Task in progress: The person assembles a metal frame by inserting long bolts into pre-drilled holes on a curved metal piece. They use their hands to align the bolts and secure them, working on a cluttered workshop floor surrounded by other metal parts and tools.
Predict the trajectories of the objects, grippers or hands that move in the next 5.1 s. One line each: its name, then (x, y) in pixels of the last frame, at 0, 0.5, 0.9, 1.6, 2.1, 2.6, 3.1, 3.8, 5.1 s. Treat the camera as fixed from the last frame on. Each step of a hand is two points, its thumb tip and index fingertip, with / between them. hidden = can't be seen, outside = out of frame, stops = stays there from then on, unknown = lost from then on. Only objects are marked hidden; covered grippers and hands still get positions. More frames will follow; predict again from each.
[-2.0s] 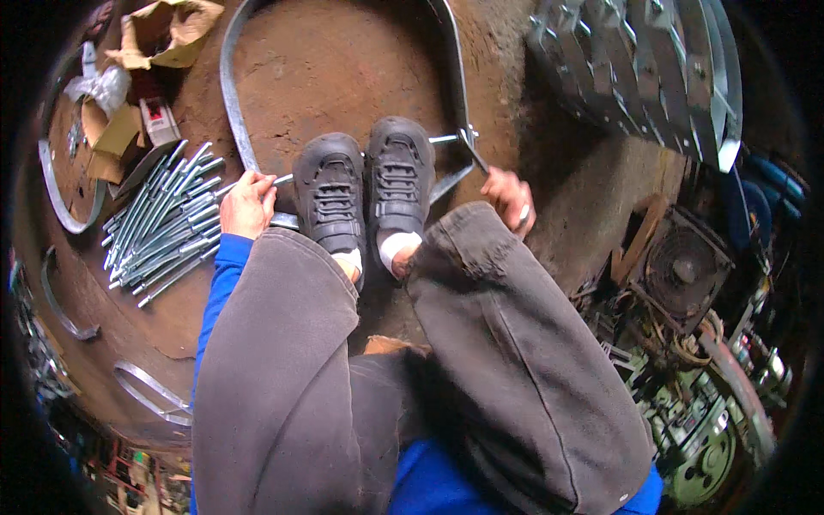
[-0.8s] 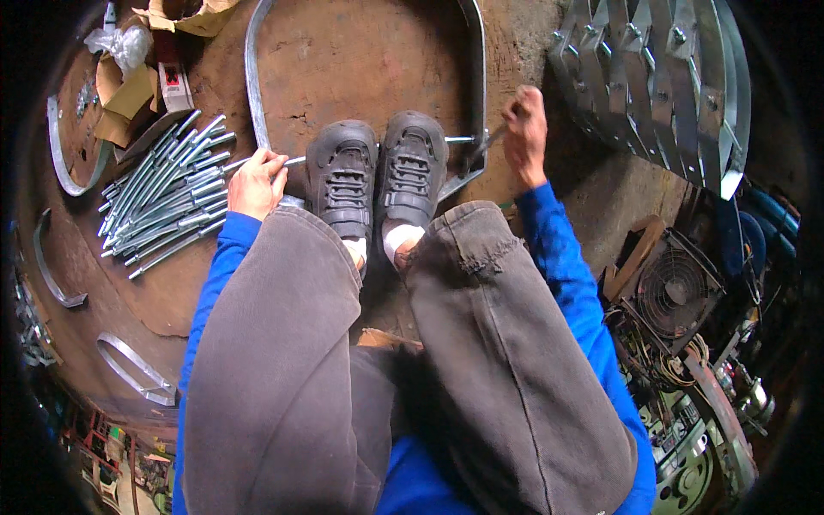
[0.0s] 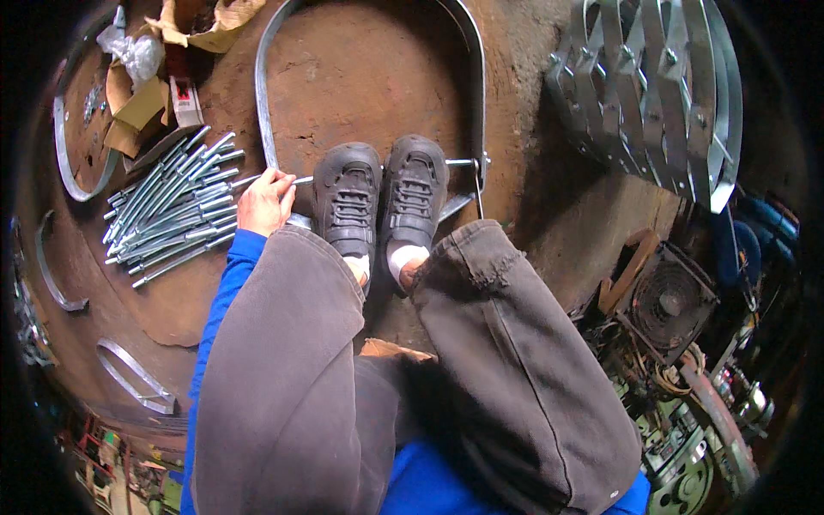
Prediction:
steel open-ended wrench: (479, 196) (478, 198) (477, 215) (499, 126) (501, 174) (498, 198) (497, 146) (548, 187) (494, 120)
right hand: (506, 253)/(490, 250) (501, 250)/(492, 249) (514, 261)/(511, 252) (504, 101)/(507, 96) (520, 186)/(527, 185) (534, 232)/(536, 236) (512, 128)/(523, 116) (576, 196)/(583, 194) (524, 47)/(491, 72)

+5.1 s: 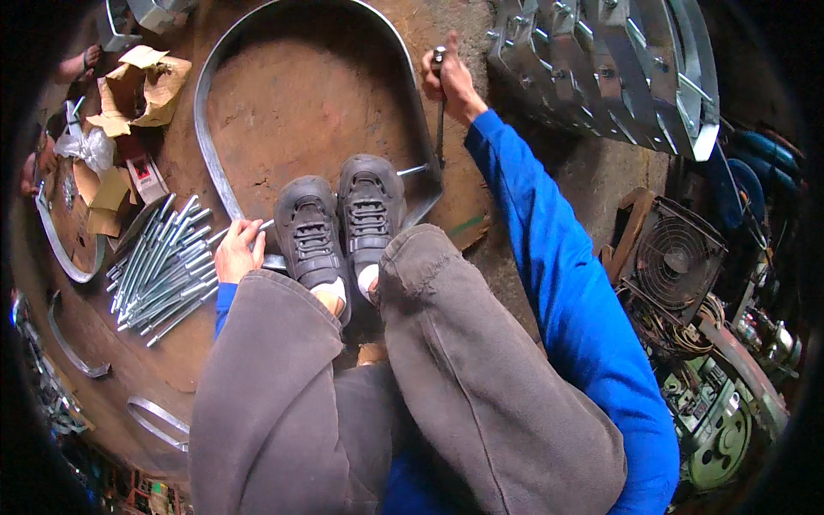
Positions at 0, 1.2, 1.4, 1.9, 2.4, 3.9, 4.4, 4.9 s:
steel open-ended wrench: (440, 118) (450, 128) (438, 121) (465, 135) (465, 184) (238, 210) (254, 191) (263, 181)
curved metal frame with cross bolt: (317, 129) (315, 128) (309, 130) (330, 130) (316, 142) (287, 159) (272, 173) (259, 180)
left hand: (260, 235)/(258, 222) (264, 232)/(261, 220) (262, 236)/(258, 225) (265, 230)/(260, 218) (266, 232)/(261, 220) (236, 238)/(229, 226) (241, 270)/(230, 255) (263, 256)/(248, 241)
right hand: (452, 35)/(427, 70) (458, 55)/(451, 88) (427, 48)/(424, 78) (503, 85)/(495, 95) (511, 212)/(487, 215) (182, 138)/(195, 160) (194, 240)/(212, 243) (230, 103)/(230, 118)

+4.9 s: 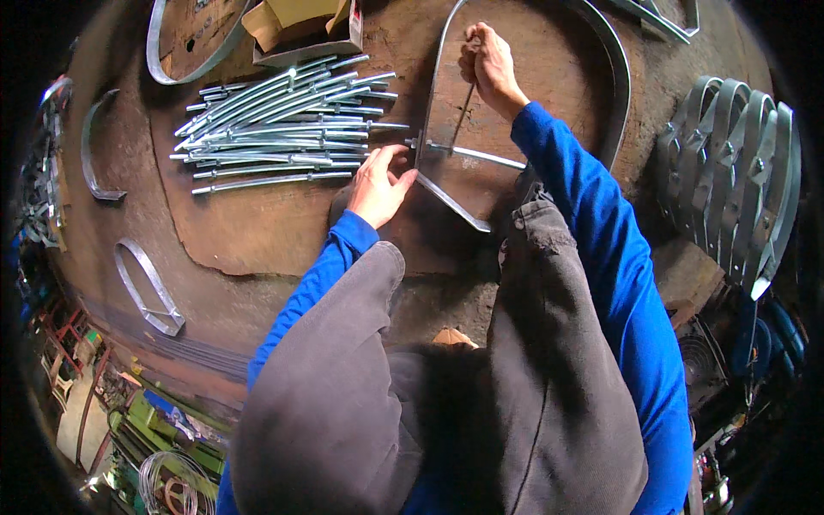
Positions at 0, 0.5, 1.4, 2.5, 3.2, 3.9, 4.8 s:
steel open-ended wrench: (463, 111) (449, 148) (415, 154) (428, 148) (421, 166) (427, 106) (439, 158)
curved metal frame with cross bolt: (525, 113) (514, 110) (512, 96) (504, 106) (510, 98) stops
left hand: (412, 175)/(404, 152) (422, 178)/(409, 154) (408, 176)/(400, 154) (431, 186)/(413, 154) (427, 160)/(408, 125) (434, 158)/(404, 132) (442, 163)/(432, 138)
right hand: (483, 28)/(473, 39) (501, 115)/(482, 134) (397, 203)/(401, 185) (456, 138)/(435, 136) (406, 266)/(420, 236) (429, 23)/(430, 43) (476, 113)/(461, 130)

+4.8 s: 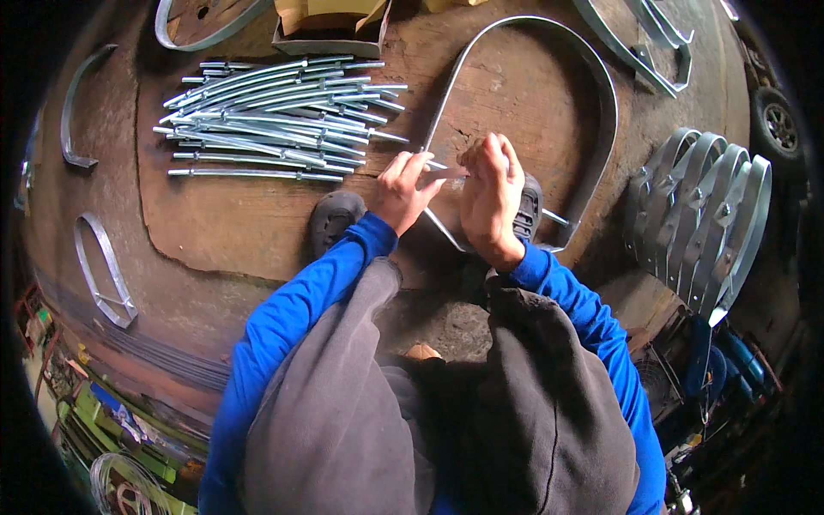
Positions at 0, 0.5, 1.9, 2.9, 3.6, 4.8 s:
steel open-ended wrench: (451, 175) (426, 188) (460, 158) (442, 167) (433, 173) (453, 134)
left hand: (437, 180)/(432, 155) (421, 183)/(418, 150) (441, 183)/(427, 146) (435, 172)/(425, 143) (429, 177)/(419, 148) (419, 187)/(403, 155)
right hand: (495, 139)/(475, 151) (410, 263)/(420, 249) (493, 138)/(495, 130) (475, 182)/(482, 177) (448, 207)/(455, 198) (489, 55)/(481, 61)

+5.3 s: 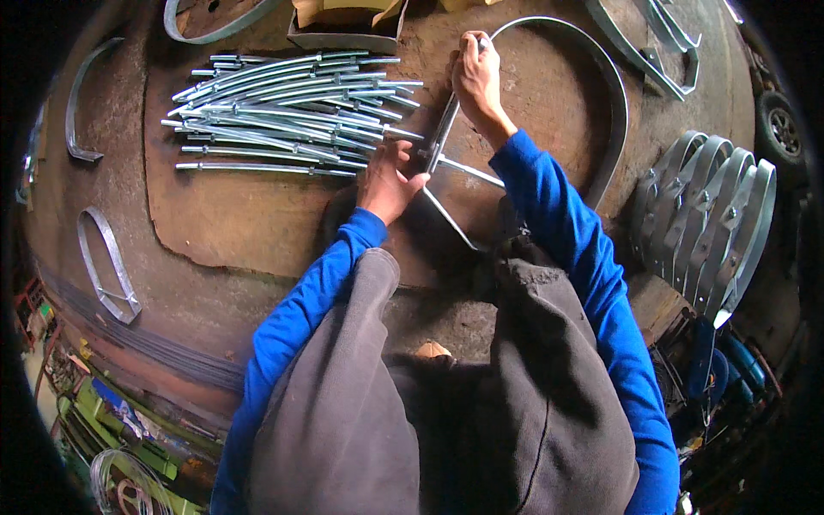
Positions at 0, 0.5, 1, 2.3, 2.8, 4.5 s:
steel open-ended wrench: (447, 121) (440, 105) (444, 96) (445, 108) (437, 105) (431, 97)
curved metal frame with cross bolt: (528, 134) (534, 139) (536, 139) (549, 155) (537, 150) (539, 153)
left hand: (421, 176)/(407, 145) (414, 71)/(417, 80) (441, 108)/(435, 98) (452, 102)/(438, 95) (451, 102)/(433, 92) (444, 110)/(436, 111)
right hand: (455, 45)/(453, 44) (439, 67)/(444, 58) (449, 69)/(452, 66) (441, 29)/(446, 23) (441, 28)/(444, 28) (419, 42)/(420, 46)

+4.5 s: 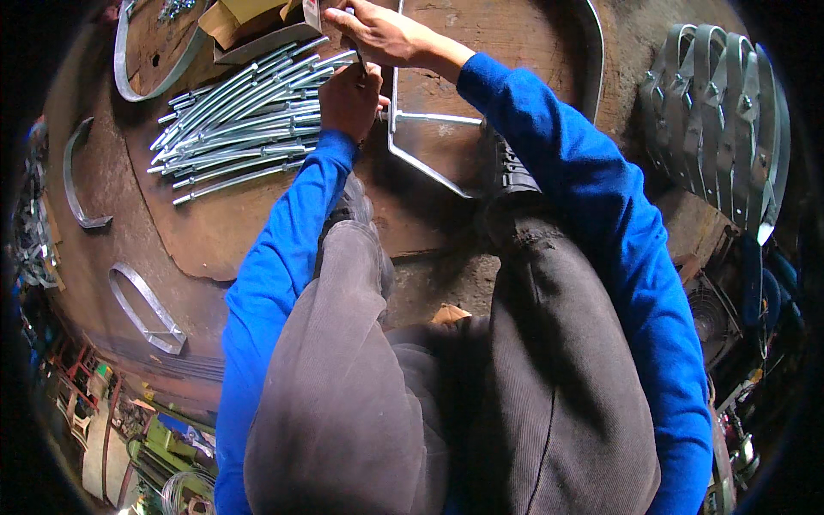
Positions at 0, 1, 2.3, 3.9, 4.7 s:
steel open-ended wrench: (362, 62) (362, 101) (395, 51) (590, 103) (614, 166)
curved metal frame with cross bolt: (496, 77) (497, 83) (504, 79) (517, 83) (539, 83)
left hand: (382, 69)/(378, 73) (389, 124)/(381, 110) (403, 54)/(400, 59) (500, 106)/(507, 85) (419, 114)/(415, 84)
right hand: (321, 18)/(334, 20) (335, 140)/(350, 119) (375, 3)/(383, 1) (603, 40)/(589, 54) (633, 167)/(616, 168)

